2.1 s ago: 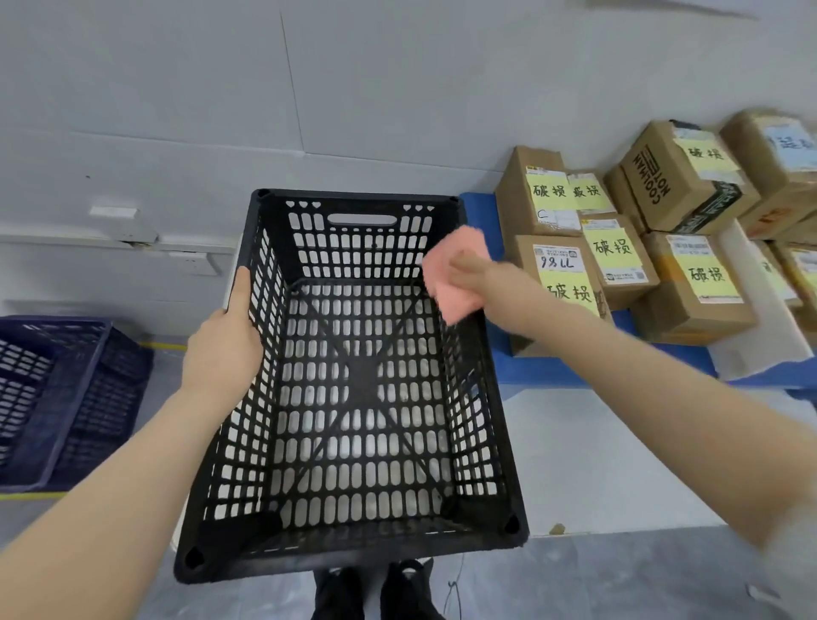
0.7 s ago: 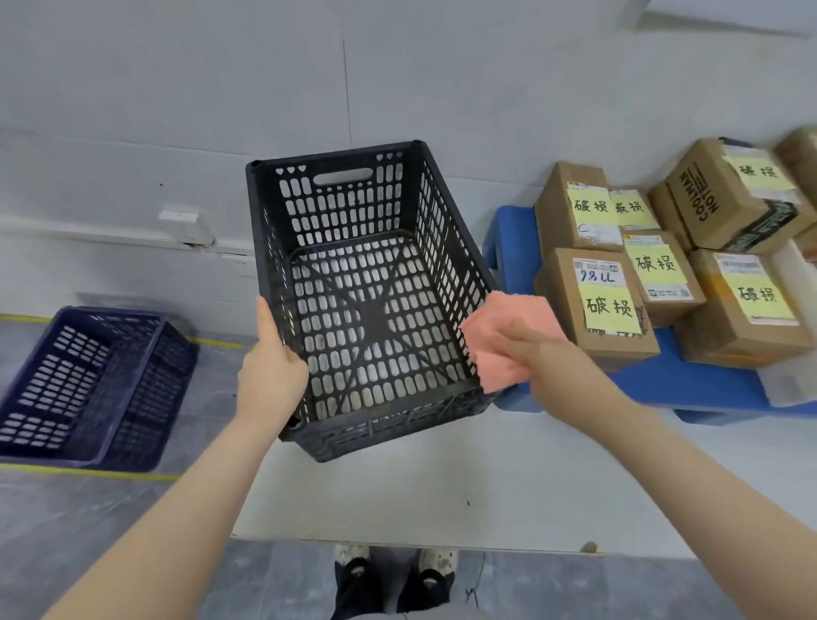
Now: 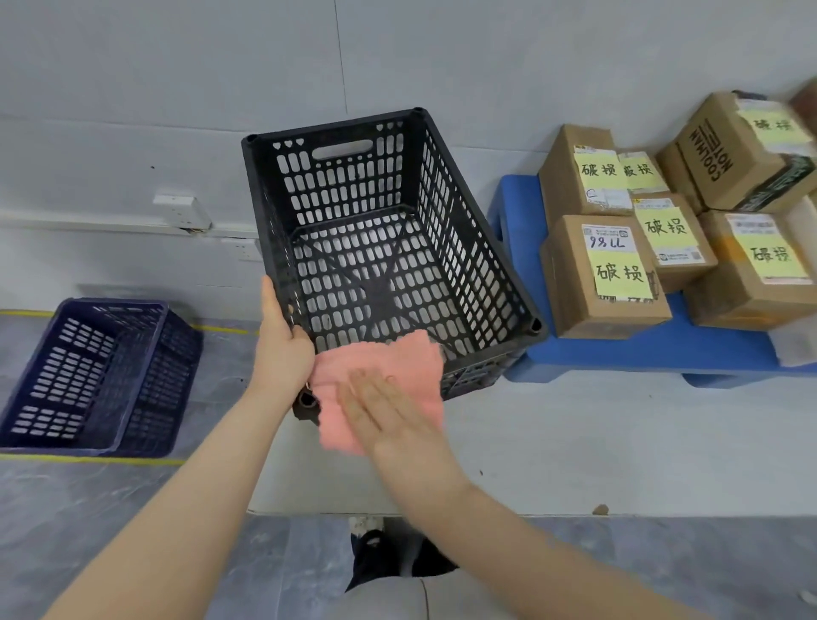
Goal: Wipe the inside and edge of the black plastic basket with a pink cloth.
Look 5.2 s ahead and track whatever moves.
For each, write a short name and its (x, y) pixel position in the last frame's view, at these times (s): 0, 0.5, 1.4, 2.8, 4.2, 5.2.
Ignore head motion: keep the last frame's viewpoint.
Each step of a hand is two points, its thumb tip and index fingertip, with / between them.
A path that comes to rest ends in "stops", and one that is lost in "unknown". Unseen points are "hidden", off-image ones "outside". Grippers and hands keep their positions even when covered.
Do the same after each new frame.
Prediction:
black plastic basket: (380, 275) (380, 280) (376, 287) (388, 319) (394, 314) (401, 315)
pink cloth: (379, 384) (483, 351) (503, 339) (284, 185) (293, 181) (342, 389)
left hand: (296, 327)/(265, 271) (299, 314)/(266, 271) (294, 311)/(299, 282) (243, 336)/(301, 338) (230, 339)/(301, 344) (324, 263)/(286, 251)
right hand: (382, 431)/(353, 399) (480, 403)/(455, 353) (562, 394)/(497, 342) (338, 201)/(281, 182) (337, 199)/(293, 200) (362, 389)/(326, 365)

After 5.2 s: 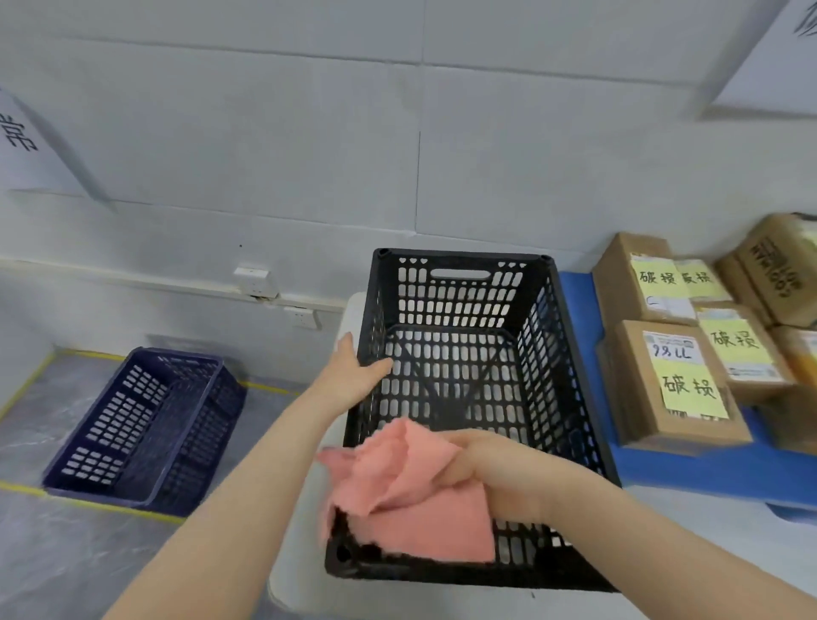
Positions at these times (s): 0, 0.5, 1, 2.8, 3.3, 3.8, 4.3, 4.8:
black plastic basket: (460, 409) (453, 401) (455, 362) (453, 379) (457, 382) (451, 377) stops
pink cloth: (408, 492) (424, 240) (407, 316) (473, 331) (515, 261) (488, 321) (413, 255) (408, 324)
left hand: (392, 354)/(355, 336) (368, 378)/(358, 309) (366, 379)/(357, 309) (370, 368)/(361, 304) (372, 368)/(361, 303) (373, 366)/(362, 301) (372, 370)/(362, 303) (375, 372)/(361, 304)
right hand: (430, 495)/(393, 463) (424, 283)/(413, 233) (408, 355)/(397, 317) (473, 356)/(462, 316) (508, 300)/(538, 250) (474, 330)/(480, 326) (407, 303)/(396, 257) (414, 306)/(413, 307)

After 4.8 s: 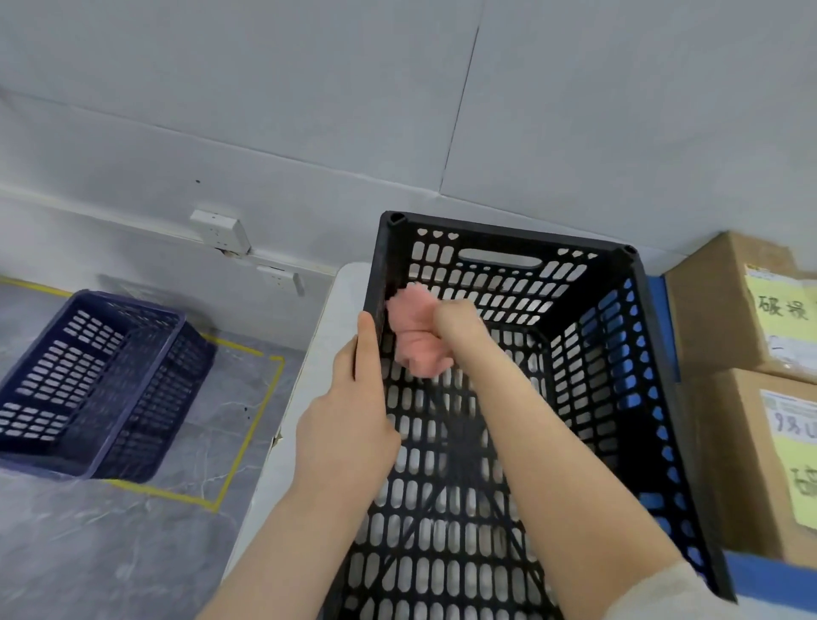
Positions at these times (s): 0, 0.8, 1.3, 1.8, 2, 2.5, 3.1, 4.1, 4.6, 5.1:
black plastic basket: (492, 441) (485, 438) (491, 437) (495, 437) (494, 438) (492, 435) (495, 472) (482, 446) (492, 472) (490, 473)
pink cloth: (419, 330) (444, 320) (594, 222) (503, 328) (576, 269) (584, 261) (551, 357) (562, 316) (619, 309) (554, 390)
right hand: (430, 304)/(429, 308) (454, 362)/(434, 330) (541, 289)/(573, 211) (487, 354)/(486, 332) (609, 300)/(618, 251) (538, 321)/(551, 288) (580, 288)/(581, 314) (537, 389)/(537, 376) (599, 338)/(597, 324) (524, 413)/(516, 378)

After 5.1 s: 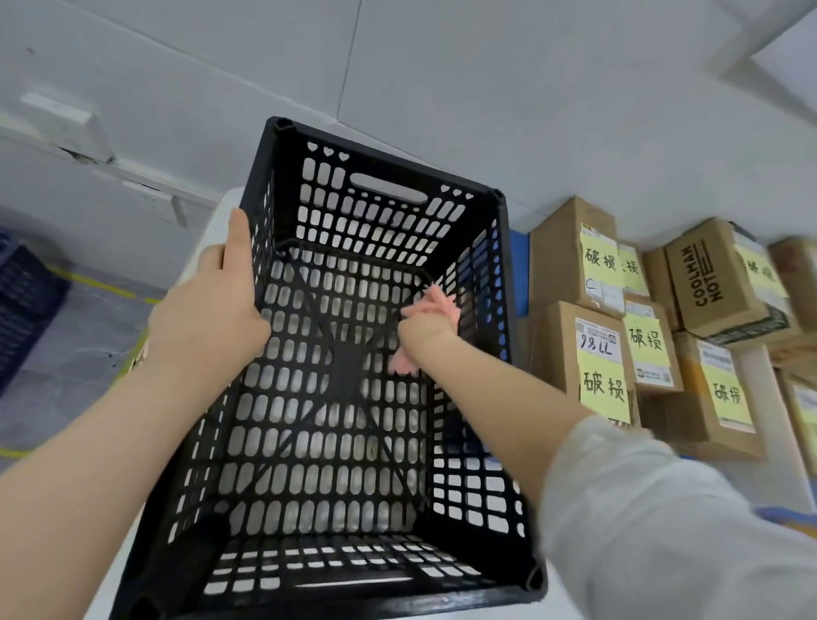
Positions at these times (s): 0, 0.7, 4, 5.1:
pink cloth: (428, 320) (417, 400) hidden (458, 288)
left hand: (240, 307)/(232, 204) (240, 304)/(236, 204) (244, 308)/(239, 206) (260, 307)/(252, 206)
right hand: (400, 338)/(397, 309) (414, 427)/(424, 393) unknown

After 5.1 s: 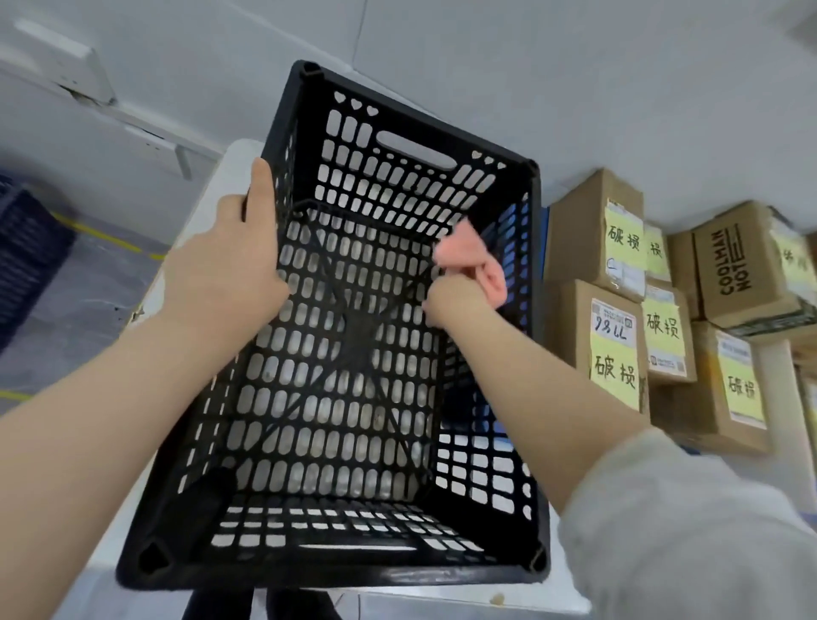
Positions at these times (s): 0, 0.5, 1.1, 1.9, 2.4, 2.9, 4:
pink cloth: (470, 261) (538, 174) (458, 324) (427, 386) (511, 370) (423, 461) (518, 545)
right hand: (434, 296)/(441, 287) (530, 198)/(520, 177) (422, 339)/(432, 328) (405, 428)/(429, 405) (468, 420)/(458, 387) (427, 455)/(428, 448) (480, 556)/(486, 569)

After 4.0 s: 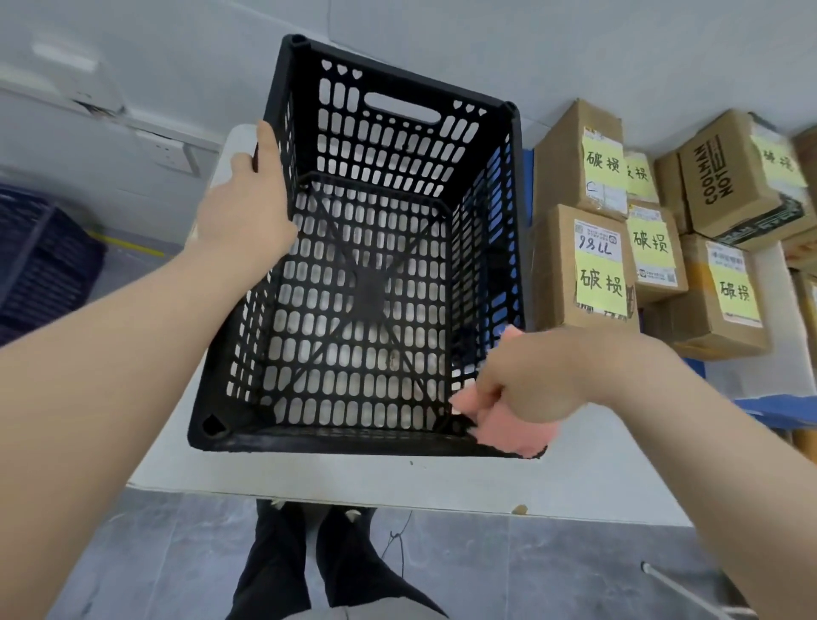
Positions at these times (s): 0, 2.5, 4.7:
pink cloth: (508, 412) (383, 425) (412, 368)
left hand: (272, 216)/(258, 119) (245, 354)/(250, 260) (230, 348)/(267, 292)
right hand: (476, 424)/(482, 433) (394, 411)/(374, 453) (408, 347)/(379, 354)

